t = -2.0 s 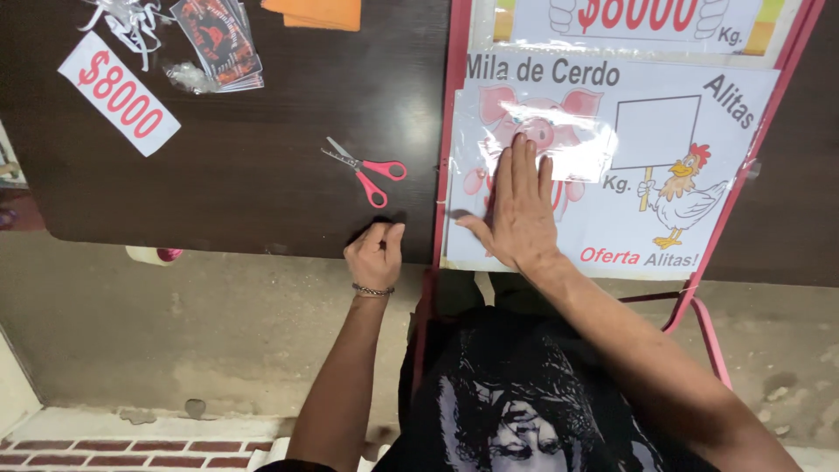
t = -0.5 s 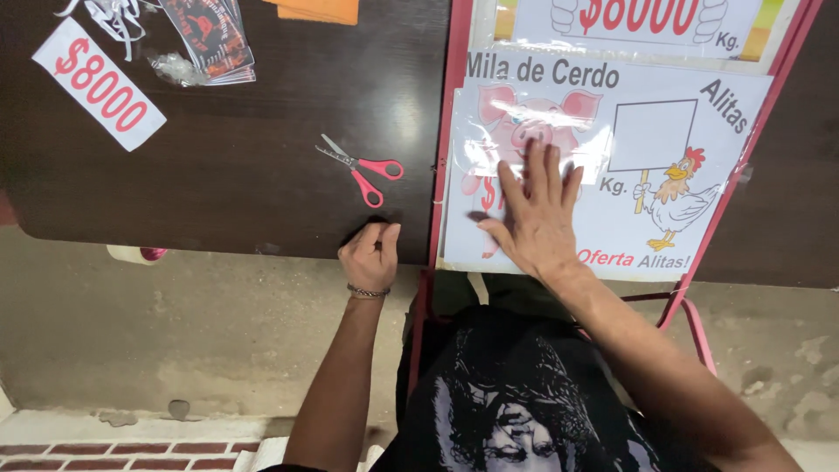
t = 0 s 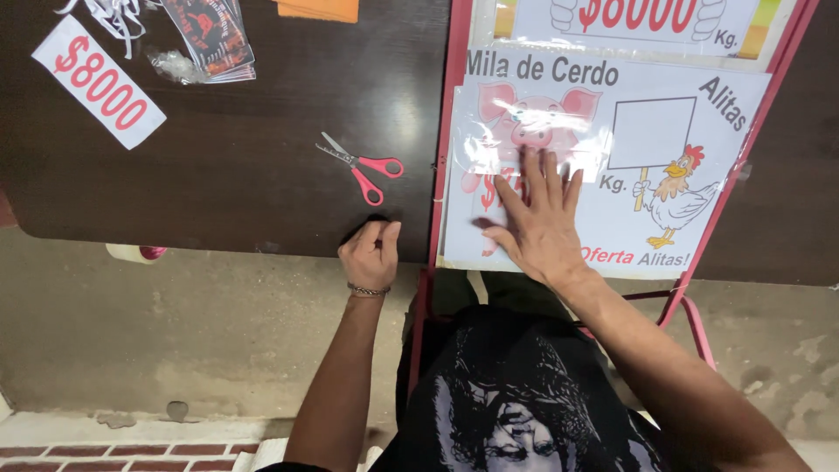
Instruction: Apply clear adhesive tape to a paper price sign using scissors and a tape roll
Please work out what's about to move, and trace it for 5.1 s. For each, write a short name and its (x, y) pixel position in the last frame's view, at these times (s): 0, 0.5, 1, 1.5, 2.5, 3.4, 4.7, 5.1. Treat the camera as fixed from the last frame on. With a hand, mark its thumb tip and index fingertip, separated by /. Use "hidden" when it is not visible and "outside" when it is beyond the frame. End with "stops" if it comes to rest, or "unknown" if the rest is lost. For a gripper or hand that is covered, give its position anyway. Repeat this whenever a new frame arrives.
left hand: (397, 223)/(391, 235) (396, 223)/(390, 235) (397, 223)/(390, 235) (399, 224)/(392, 236) (401, 217)/(400, 221) (575, 256)/(578, 185) (636, 279)/(677, 201) (683, 268)/(717, 194)
right hand: (479, 234)/(500, 176) (466, 237)/(490, 170) (447, 231)/(466, 163) (446, 218)/(458, 154) (603, 204)/(664, 141) (814, 185)/outside (815, 178)/outside (817, 176)/outside

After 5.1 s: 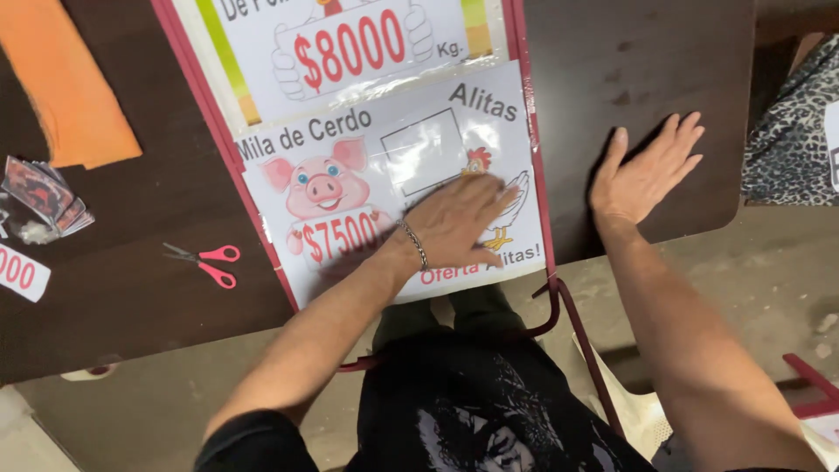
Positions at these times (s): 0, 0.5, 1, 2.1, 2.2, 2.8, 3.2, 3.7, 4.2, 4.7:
left hand: (505, 265)/(511, 184) (512, 256)/(526, 183) (540, 238)/(533, 167) (493, 219)/(480, 178) (493, 216)/(480, 177) (491, 218)/(483, 175) (526, 218)/(529, 171) (534, 232)/(538, 167) (535, 239)/(537, 168) (533, 242)/(537, 168)
right hand: (626, 128)/(677, 116) (620, 128)/(675, 114) (618, 128)/(676, 114) (475, 225)/(486, 168) (471, 223)/(483, 163) (511, 196)/(536, 151) (564, 185)/(600, 140) (577, 168)/(615, 127) (589, 161)/(611, 132) (547, 158)/(546, 144)

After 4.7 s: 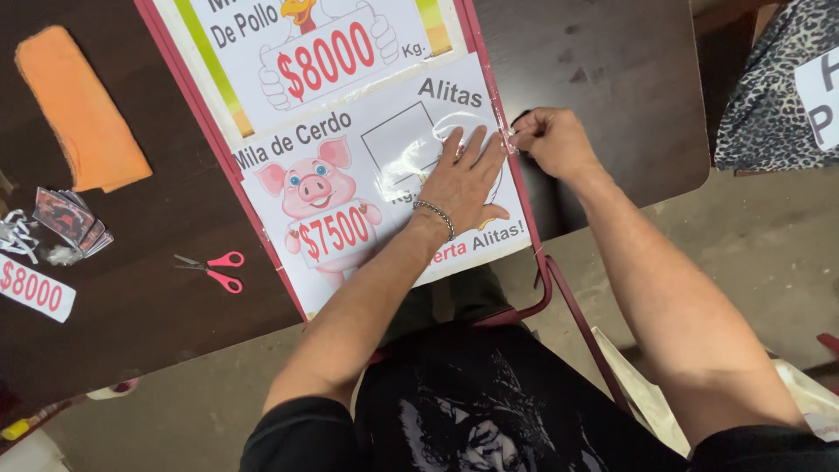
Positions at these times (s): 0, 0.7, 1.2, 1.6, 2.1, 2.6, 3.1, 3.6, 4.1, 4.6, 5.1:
left hand: (509, 217)/(503, 147) (511, 214)/(502, 146) (505, 185)/(498, 134) (504, 176)/(495, 126) (505, 214)/(512, 164) (493, 212)/(505, 163) (510, 187)/(508, 148) (506, 166)/(510, 142) (509, 173)/(513, 144) (520, 180)/(511, 131) (528, 191)/(524, 128)
right hand: (516, 140)/(513, 128) (517, 148)/(521, 117) (601, 85)/(603, 91) (601, 84)/(603, 90) (602, 83)/(601, 94) (608, 86)/(605, 97) (526, 166)/(520, 155) (519, 156)/(518, 161) (543, 153)/(537, 157) (603, 87)/(632, 57) (608, 84)/(635, 55)

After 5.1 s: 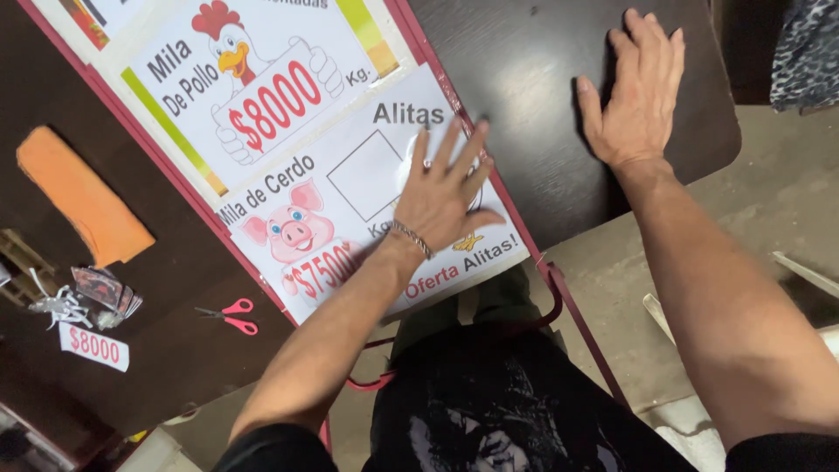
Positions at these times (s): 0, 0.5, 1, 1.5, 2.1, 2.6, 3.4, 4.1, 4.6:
left hand: (506, 212)/(494, 142) (496, 196)/(474, 140) (486, 156)/(491, 153) (479, 161)/(494, 155) (480, 207)/(479, 174) (487, 193)/(465, 143) (524, 209)/(471, 141) (489, 205)/(434, 160) (490, 202)/(446, 168)
right hand: (582, 76)/(613, 33) (580, 77)/(611, 35) (583, 78)/(616, 36) (586, 81)/(618, 41) (585, 84)/(615, 41) (583, 81)/(614, 40) (583, 84)/(615, 42) (463, 149)/(474, 96) (464, 147)/(475, 95)

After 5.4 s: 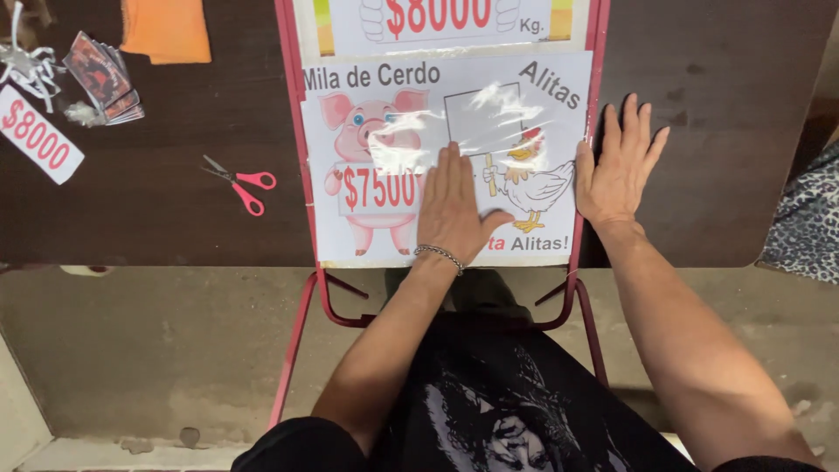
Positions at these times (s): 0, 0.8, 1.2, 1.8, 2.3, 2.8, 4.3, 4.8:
left hand: (519, 219)/(470, 157) (463, 209)/(409, 146) (433, 213)/(378, 152) (385, 188)/(328, 167) (343, 199)/(315, 167) (344, 186)/(311, 158) (432, 179)/(424, 153) (455, 181)/(444, 157)

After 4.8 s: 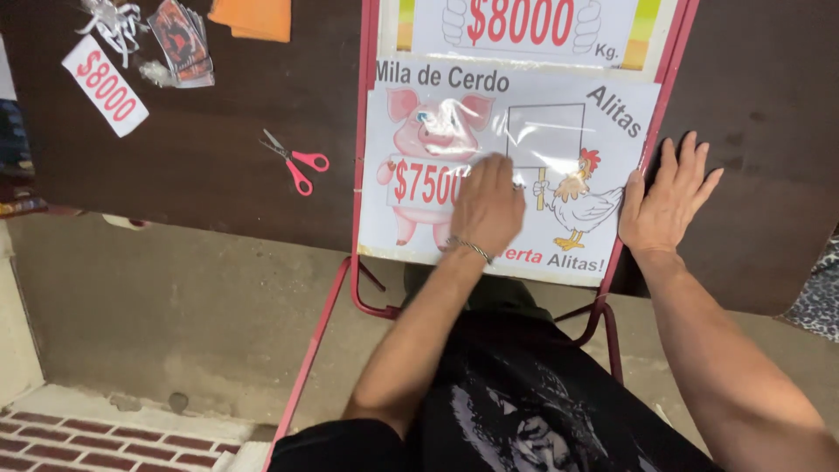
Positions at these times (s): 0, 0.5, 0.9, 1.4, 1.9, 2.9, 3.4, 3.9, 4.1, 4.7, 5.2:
left hand: (505, 188)/(498, 164) (456, 178)/(453, 159) (481, 189)/(447, 143) (588, 236)/(551, 172) (610, 233)/(609, 176) (507, 175)/(478, 126) (494, 207)/(486, 137) (480, 209)/(473, 160) (426, 197)/(422, 159) (416, 204)/(388, 156) (347, 176)/(341, 160)
right hand: (638, 174)/(668, 141) (640, 174)/(669, 141) (644, 173)/(671, 141) (636, 173)/(669, 140) (638, 174)/(672, 139) (643, 173)/(678, 137) (521, 196)/(546, 145) (490, 206)/(501, 162) (531, 208)/(544, 168) (520, 231)/(548, 180) (582, 284)/(587, 257)

